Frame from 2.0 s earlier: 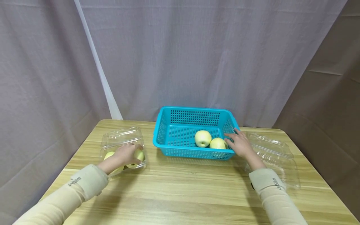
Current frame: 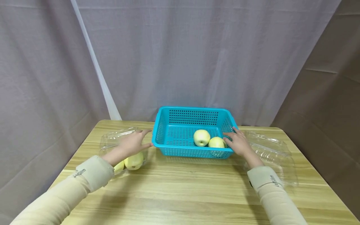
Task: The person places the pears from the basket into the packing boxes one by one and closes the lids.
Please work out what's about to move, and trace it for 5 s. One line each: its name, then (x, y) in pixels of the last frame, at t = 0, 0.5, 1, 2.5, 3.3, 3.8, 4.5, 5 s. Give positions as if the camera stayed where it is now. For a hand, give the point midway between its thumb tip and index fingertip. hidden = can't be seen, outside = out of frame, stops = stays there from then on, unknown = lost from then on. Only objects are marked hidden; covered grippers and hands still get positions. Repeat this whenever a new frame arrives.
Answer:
left hand: (159, 136) (167, 135) (159, 131) (129, 134) (108, 135) (103, 140) (103, 140) unknown
right hand: (229, 135) (229, 135) (229, 135) (229, 134) (217, 139) (200, 144) (163, 159) (156, 162)

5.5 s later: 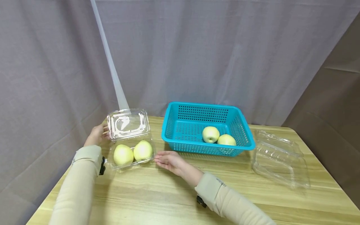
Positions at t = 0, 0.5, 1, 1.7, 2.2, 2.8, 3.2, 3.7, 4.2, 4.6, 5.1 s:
clear plastic clamshell box: (131, 140) (131, 138) (131, 140) (131, 144) (132, 148) stops
left hand: (115, 124) (114, 116) (116, 114) (119, 125) (126, 132) (129, 141) (131, 146) (131, 148) (117, 145) (118, 167) (118, 166)

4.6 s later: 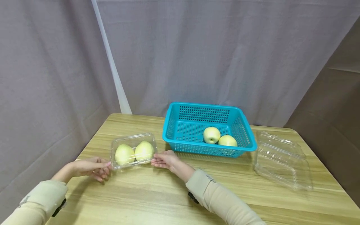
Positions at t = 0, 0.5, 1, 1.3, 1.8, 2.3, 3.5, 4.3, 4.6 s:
left hand: (119, 167) (119, 166) (120, 167) (118, 166) (115, 159) unknown
right hand: (159, 156) (159, 158) (158, 158) (161, 157) (169, 156) (177, 154) (192, 157) (196, 155) (199, 149)

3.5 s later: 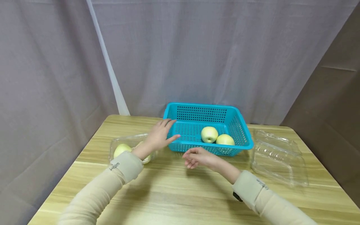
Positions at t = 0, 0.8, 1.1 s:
left hand: (184, 127) (193, 126) (193, 128)
right hand: (190, 156) (193, 154) (196, 148)

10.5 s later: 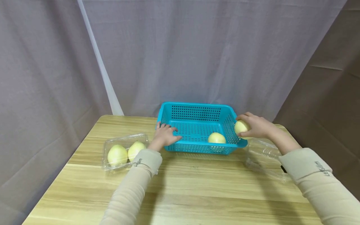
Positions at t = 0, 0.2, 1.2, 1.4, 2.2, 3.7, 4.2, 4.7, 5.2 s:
pale yellow pear: hidden (245, 129) (261, 138) (262, 141) (259, 149) (256, 156) stops

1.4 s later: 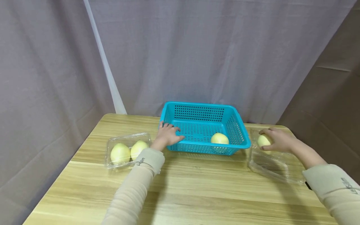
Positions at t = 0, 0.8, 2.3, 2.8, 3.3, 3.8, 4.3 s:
pale yellow pear: (265, 142) (263, 151) (259, 157) (259, 157) (260, 158) (261, 158) (266, 164)
right hand: (264, 141) (261, 148) (258, 154) stops

